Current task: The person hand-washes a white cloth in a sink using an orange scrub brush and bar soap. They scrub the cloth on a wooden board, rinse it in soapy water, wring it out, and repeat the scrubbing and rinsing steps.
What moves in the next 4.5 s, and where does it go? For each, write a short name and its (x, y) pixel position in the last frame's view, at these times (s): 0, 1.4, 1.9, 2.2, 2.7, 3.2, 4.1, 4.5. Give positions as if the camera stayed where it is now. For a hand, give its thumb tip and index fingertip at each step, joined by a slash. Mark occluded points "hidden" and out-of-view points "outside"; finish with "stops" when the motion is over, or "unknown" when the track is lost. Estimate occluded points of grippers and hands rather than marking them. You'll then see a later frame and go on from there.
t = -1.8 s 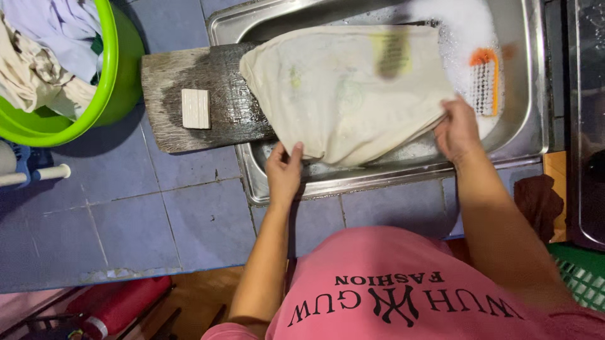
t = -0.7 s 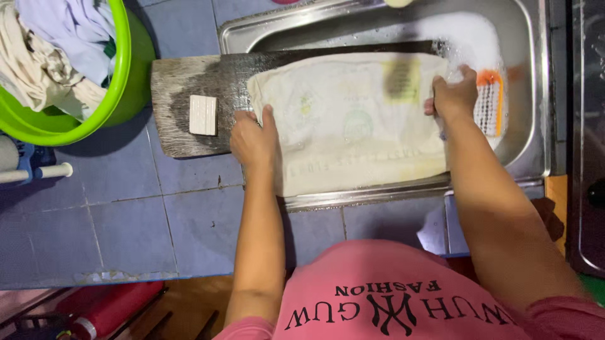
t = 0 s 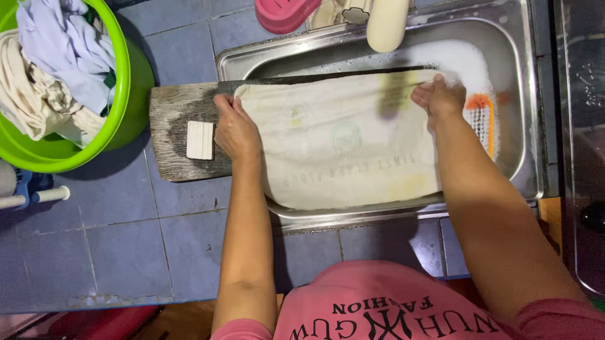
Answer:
orange scrub brush: (481, 125) (481, 125) (481, 125) (481, 125) (481, 125) (481, 125) (333, 117) (433, 88)
left hand: (236, 96)/(228, 98) (307, 116)/(304, 113) (204, 70)/(211, 70) (216, 91)/(209, 85) (268, 135)/(265, 119) (343, 145)/(334, 110) (282, 120)/(264, 90) (294, 120)/(268, 87)
right hand: (439, 74)/(435, 80) (430, 175)/(447, 170) (434, 176)/(441, 172) (434, 175)/(442, 171) (425, 153)/(436, 169) (435, 136)/(467, 103) (330, 130)/(340, 94) (418, 105)/(447, 67)

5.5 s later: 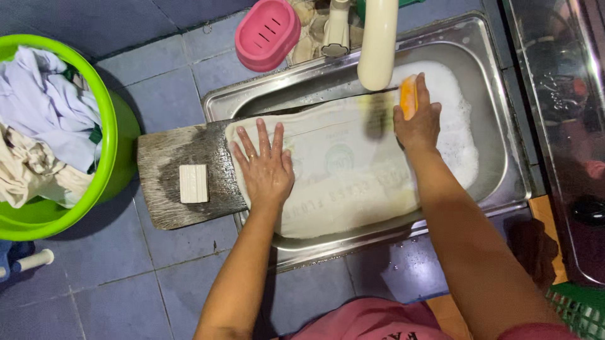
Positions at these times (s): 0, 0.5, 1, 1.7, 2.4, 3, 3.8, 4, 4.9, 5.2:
white flour-sack cloth: (326, 165) (328, 167) (326, 166) (328, 177) (305, 173) (309, 167) (303, 169) (304, 165) (305, 168) (307, 171)
orange scrub brush: (408, 98) (409, 114) (385, 133) (408, 138) (358, 131) (389, 105) (301, 126) (383, 104) (331, 155) (390, 140)
left hand: (286, 152)/(278, 123) (285, 153)/(275, 125) (281, 157)/(268, 132) (235, 161)/(223, 150) (288, 152)/(276, 123) (293, 149)/(275, 120) (289, 145)/(280, 115) (288, 145)/(278, 115) (289, 149)/(282, 120) (291, 150)/(283, 121)
right hand: (395, 110)/(421, 78) (389, 124)/(410, 90) (373, 139)/(390, 104) (392, 156)/(419, 115) (351, 142)/(363, 110) (373, 112)/(395, 85) (307, 141)/(317, 103) (369, 116)/(383, 85) (329, 170)/(336, 136) (375, 158)/(391, 123)

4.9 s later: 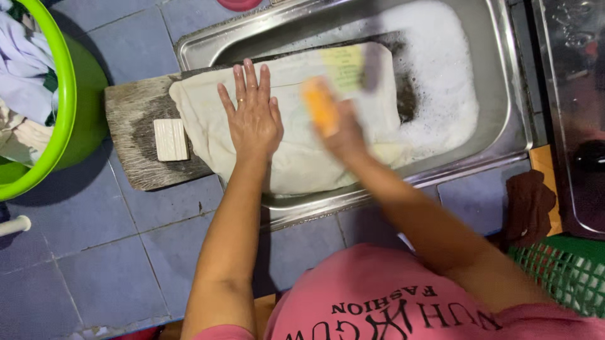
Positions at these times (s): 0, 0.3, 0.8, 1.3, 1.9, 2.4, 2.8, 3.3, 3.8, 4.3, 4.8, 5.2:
white flour-sack cloth: (291, 121) (293, 125) (293, 126) (296, 121) (292, 122) (291, 124) (297, 119) (299, 113) (304, 102) stops
orange scrub brush: (320, 106) (386, 89) (380, 67) (389, 52) (318, 60) (360, 48) (409, 60) (387, 67) (368, 46) (409, 53) (411, 62) (403, 71)
left hand: (273, 99)/(263, 64) (276, 101)/(264, 65) (277, 101)/(265, 64) (278, 100)/(263, 63) (252, 109)/(221, 79) (250, 109)/(223, 79) (249, 106)/(224, 76) (246, 56)/(242, 56) (276, 80)/(253, 51) (266, 99)/(250, 66) (266, 102)/(249, 70) (261, 127)/(257, 105)
right hand: (318, 125)/(325, 84) (369, 111)/(387, 68) (373, 80)/(396, 59) (372, 83)/(396, 33) (307, 79)/(334, 38) (348, 67)/(376, 45) (393, 79)/(422, 38) (378, 86)/(393, 73) (358, 74)/(372, 46) (389, 71)/(418, 46) (395, 82)/(424, 41) (388, 89)/(423, 50)

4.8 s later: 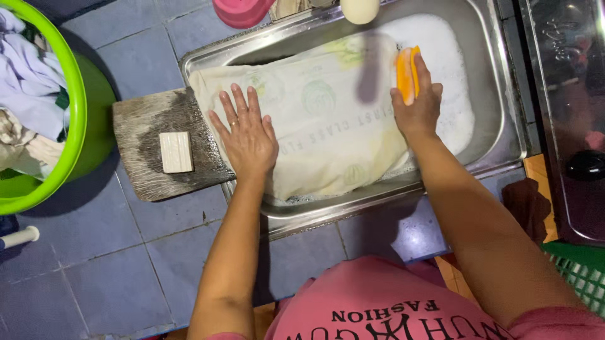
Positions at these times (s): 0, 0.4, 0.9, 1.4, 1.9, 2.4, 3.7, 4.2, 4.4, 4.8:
orange scrub brush: (408, 76) (400, 84) (394, 102) (384, 93) (394, 72) (389, 55) (353, 104) (410, 77) (298, 130) (354, 92)
left hand: (266, 117)/(249, 87) (261, 142)/(257, 120) (225, 139)/(221, 142) (231, 131)/(227, 121) (252, 127)/(235, 97) (254, 126)/(236, 95) stops
right hand: (392, 95)/(420, 56) (385, 102)/(419, 64) (385, 118)/(403, 99) (368, 116)/(388, 95) (370, 91)/(385, 53) (380, 63)/(386, 42) (350, 117)/(356, 86) (380, 104)/(400, 70) (310, 144)/(312, 120) (336, 122)/(344, 83)

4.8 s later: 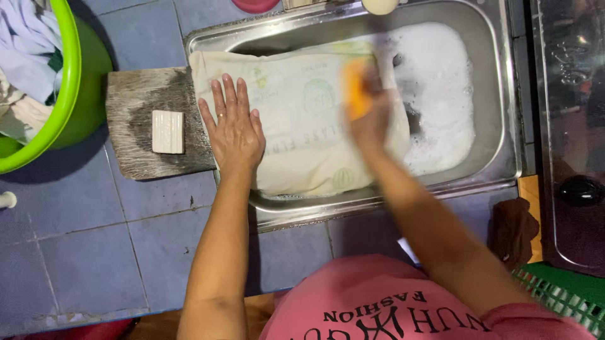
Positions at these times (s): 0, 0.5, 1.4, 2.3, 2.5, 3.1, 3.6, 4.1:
white flour-sack cloth: (304, 118) (305, 116) (302, 116) (307, 114) (309, 107) (309, 106) (306, 119) (311, 119)
orange scrub brush: (356, 89) (363, 73) (382, 99) (422, 48) (417, 31) (395, 117) (415, 110) (372, 99)
left hand: (253, 111)/(239, 77) (257, 111)/(240, 76) (251, 116)/(236, 84) (204, 93)/(196, 94) (198, 58)/(189, 62) (258, 139)/(262, 149) (229, 158)/(215, 150) (258, 111)/(260, 82)
right hand: (334, 118)/(347, 78) (347, 87)/(391, 57) (368, 115)/(394, 95) (400, 67)/(421, 57) (396, 45)/(422, 35) (385, 132)/(398, 119) (404, 126)/(427, 107) (361, 115)/(374, 94)

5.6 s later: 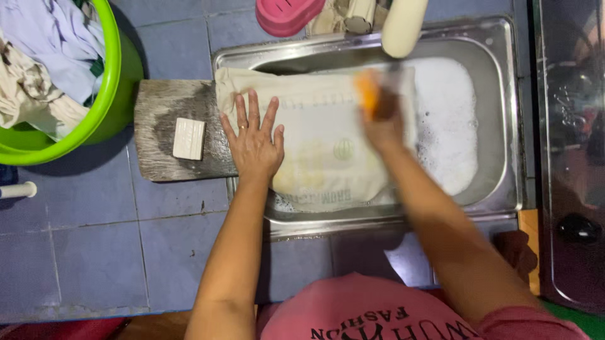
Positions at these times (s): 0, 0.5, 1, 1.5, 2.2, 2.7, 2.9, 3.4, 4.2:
orange scrub brush: (370, 93) (298, 112) (284, 109) (309, 118) (344, 134) (453, 132) stops
left hand: (281, 126)/(276, 98) (277, 123)/(268, 92) (276, 123)/(261, 92) (275, 126)/(263, 95) (276, 128)/(265, 95) (381, 202)/(395, 187) (362, 195)/(370, 174) (361, 148)/(354, 151) (342, 149)/(349, 143)
right hand: (359, 108)/(376, 74) (313, 123)/(319, 92) (295, 127)/(300, 96) (307, 141)/(316, 109) (340, 148)/(351, 121) (412, 162)/(411, 174) (438, 181)/(444, 188) (380, 150)/(363, 153) (408, 130)/(421, 111)

